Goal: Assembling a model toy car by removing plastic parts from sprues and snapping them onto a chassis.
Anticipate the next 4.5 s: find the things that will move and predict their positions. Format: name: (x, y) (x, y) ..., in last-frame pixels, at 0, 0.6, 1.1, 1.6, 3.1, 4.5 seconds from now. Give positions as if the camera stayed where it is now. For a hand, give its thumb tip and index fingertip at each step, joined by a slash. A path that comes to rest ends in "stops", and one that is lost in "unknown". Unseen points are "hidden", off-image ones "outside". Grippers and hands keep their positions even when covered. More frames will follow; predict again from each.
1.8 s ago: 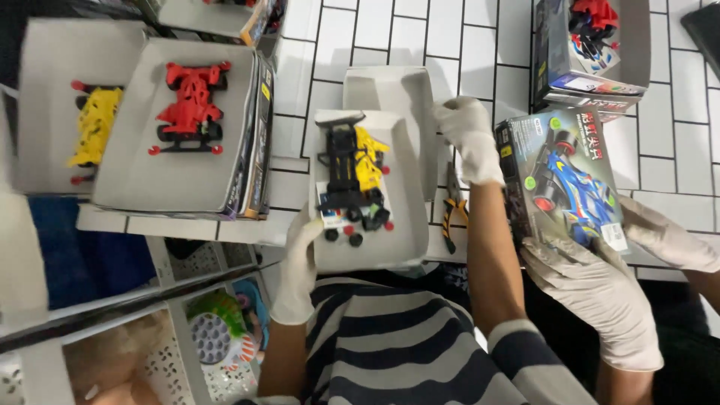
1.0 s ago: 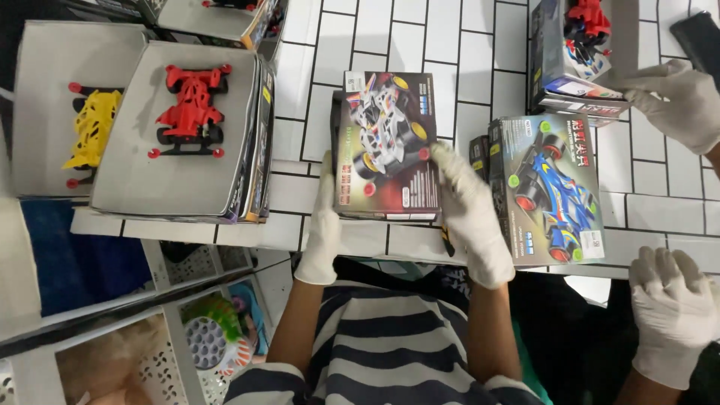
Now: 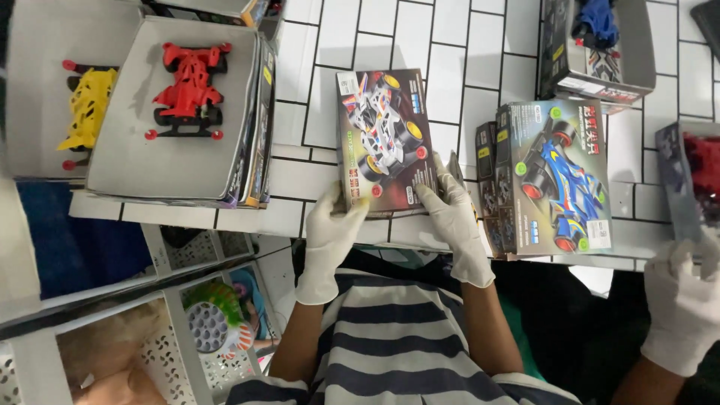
box lid with white race car picture: (386, 141) (390, 139) (391, 140) (391, 137) (325, 107) (322, 103)
yellow-handled pliers: (456, 174) (456, 174) (456, 174) (456, 174) (456, 174) (530, 233)
gray box tray of red car kit: (174, 110) (174, 110) (174, 110) (174, 110) (174, 110) (413, 132)
red toy car body shell: (189, 87) (189, 87) (189, 87) (189, 87) (189, 87) (423, 109)
black toy car chassis: (189, 98) (189, 98) (189, 98) (189, 98) (189, 98) (420, 117)
left hand: (374, 197)/(348, 183) (372, 215)/(342, 180) (357, 210)/(344, 181) (372, 206)/(358, 183) (313, 226)/(303, 226) (386, 199)/(382, 223)
right hand: (418, 184)/(432, 153) (417, 185)/(435, 153) (420, 193)/(436, 164) (409, 178)/(433, 134) (351, 128)/(368, 102) (507, 261)/(518, 232)

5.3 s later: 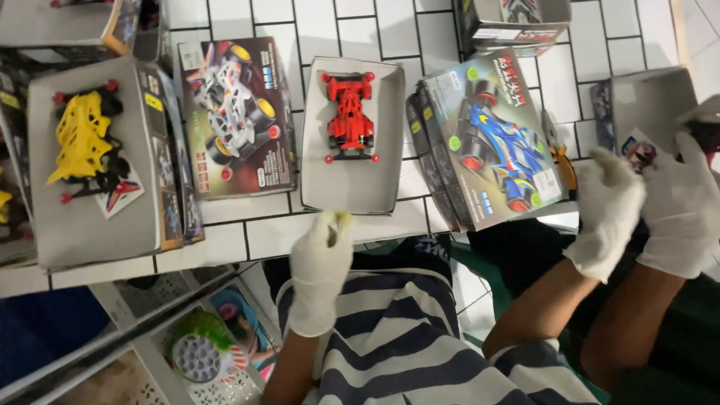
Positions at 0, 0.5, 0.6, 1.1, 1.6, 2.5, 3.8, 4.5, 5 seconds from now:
gray box tray of red car kit: (352, 135) (355, 149) (357, 147) (351, 150) stops
red toy car body shell: (350, 114) (345, 128) (347, 126) (340, 113) (340, 116) (330, 136) (327, 137) (348, 141) (346, 135)
black toy car chassis: (350, 123) (347, 135) (350, 133) (343, 123) (330, 121) (327, 143) (324, 143) (339, 143) (336, 142)
left hand: (347, 219)/(336, 231) (360, 235)/(342, 238) (360, 225)/(338, 226) (357, 126)/(339, 132) (347, 116)/(339, 119) (330, 127)/(315, 121) (322, 135)/(316, 144) (354, 161)/(334, 142) (351, 160)/(331, 150)
right hand: (584, 168)/(588, 150) (386, 166)/(399, 170) (386, 165)/(396, 167) (380, 164)/(385, 167) (365, 190)/(369, 188) (363, 186)/(368, 193) (361, 161)/(369, 158) (381, 109)/(374, 128) (371, 127)/(371, 118)

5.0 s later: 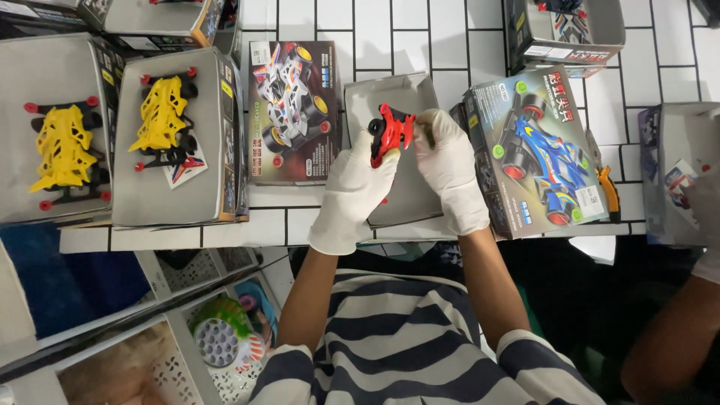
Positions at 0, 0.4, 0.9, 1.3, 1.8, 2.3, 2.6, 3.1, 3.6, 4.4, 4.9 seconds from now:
red toy car body shell: (391, 135) (391, 138) (404, 150) (381, 126) (378, 130) (395, 151) (403, 144) (378, 200) (384, 282) (380, 323) (283, 286)
black toy car chassis: (384, 138) (383, 137) (398, 141) (377, 138) (373, 140) (371, 119) (378, 125) (377, 140) stops
left hand: (396, 156)/(377, 147) (392, 157)/(375, 135) (409, 160)/(394, 134) (371, 127)/(352, 118) (374, 126)/(349, 123) (351, 112)/(368, 112) (386, 130)/(385, 139) (334, 192)/(329, 150) (408, 304)/(406, 251) (413, 336)/(412, 305) (334, 289)/(338, 288)
right hand: (416, 130)/(416, 121) (408, 129)/(411, 126) (410, 118)/(414, 107) (423, 154)/(426, 138) (391, 168)/(409, 150) (410, 183)/(420, 176) (423, 173)/(437, 164) (410, 206)/(419, 203) (415, 298)/(404, 291) (353, 307)/(338, 303) (391, 239)/(378, 231)

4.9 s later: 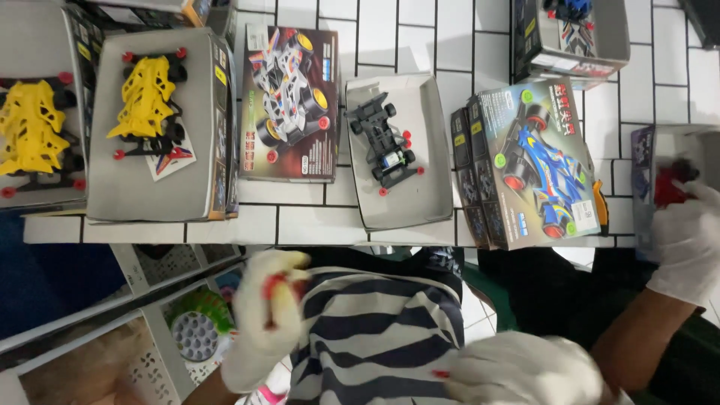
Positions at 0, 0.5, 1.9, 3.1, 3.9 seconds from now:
red toy car body shell: (283, 292) (360, 234) (427, 172) (437, 216) (437, 216)
black toy car chassis: (381, 141) (381, 141) (396, 122) (393, 155) (364, 127)
small red plastic piece: (441, 373) (425, 93) stops
small black battery clip: hidden hidden hidden (394, 151) (418, 137)
left hand: (331, 290)/(335, 288) (378, 194)/(383, 164) (390, 143)/(377, 137) (375, 134)/(379, 136) (351, 110)/(355, 107)
right hand: (393, 240)/(380, 231) (414, 205)/(415, 186) (406, 203)/(422, 164) (398, 155)/(395, 145) (425, 154)/(421, 142)

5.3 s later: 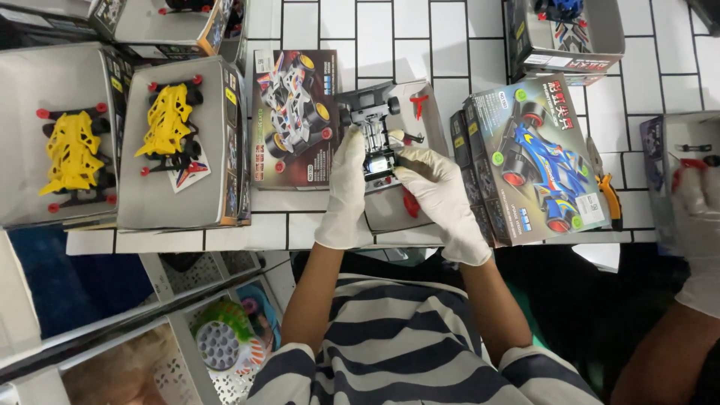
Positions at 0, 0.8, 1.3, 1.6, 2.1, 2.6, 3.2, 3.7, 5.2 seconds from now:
black toy car chassis: (375, 137) (369, 155) (395, 155) (401, 141) (364, 157) (374, 160) (390, 148) (354, 140) (382, 189)
left hand: (360, 135)/(354, 125) (367, 146)/(364, 127) (396, 185)/(392, 144) (373, 190)/(381, 143) (347, 133)/(345, 131) (373, 147)/(372, 140) (397, 148)/(410, 146) (330, 123)/(352, 116) (408, 177)/(396, 141)
right hand: (395, 169)/(399, 151) (387, 168)/(391, 162) (399, 149)/(407, 149) (383, 165)/(390, 151) (384, 193)/(384, 181) (378, 200)/(373, 193) (387, 203)/(383, 195) (422, 170)/(419, 151) (387, 171)/(391, 167)

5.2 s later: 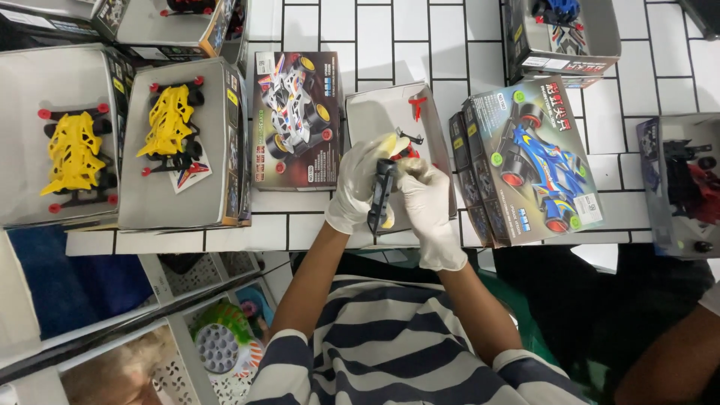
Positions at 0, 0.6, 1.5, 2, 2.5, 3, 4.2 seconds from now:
black toy car chassis: (382, 189) (376, 187) (380, 199) (369, 186) (368, 160) (397, 140) (380, 146)
thin metal axle with wheel: hidden hidden hidden hidden hidden (385, 162) (340, 165)
left hand: (409, 177)/(397, 141) (410, 209)/(400, 146) (418, 185)/(408, 150) (389, 163)/(383, 135) (356, 147)/(357, 131) (400, 156)/(396, 164) (325, 171)/(333, 164)
right hand: (387, 172)/(391, 168) (388, 168)/(390, 159) (388, 167)/(390, 156) (388, 171)/(388, 160) (420, 157)/(420, 147) (408, 161)/(410, 149) (390, 186)/(389, 173)

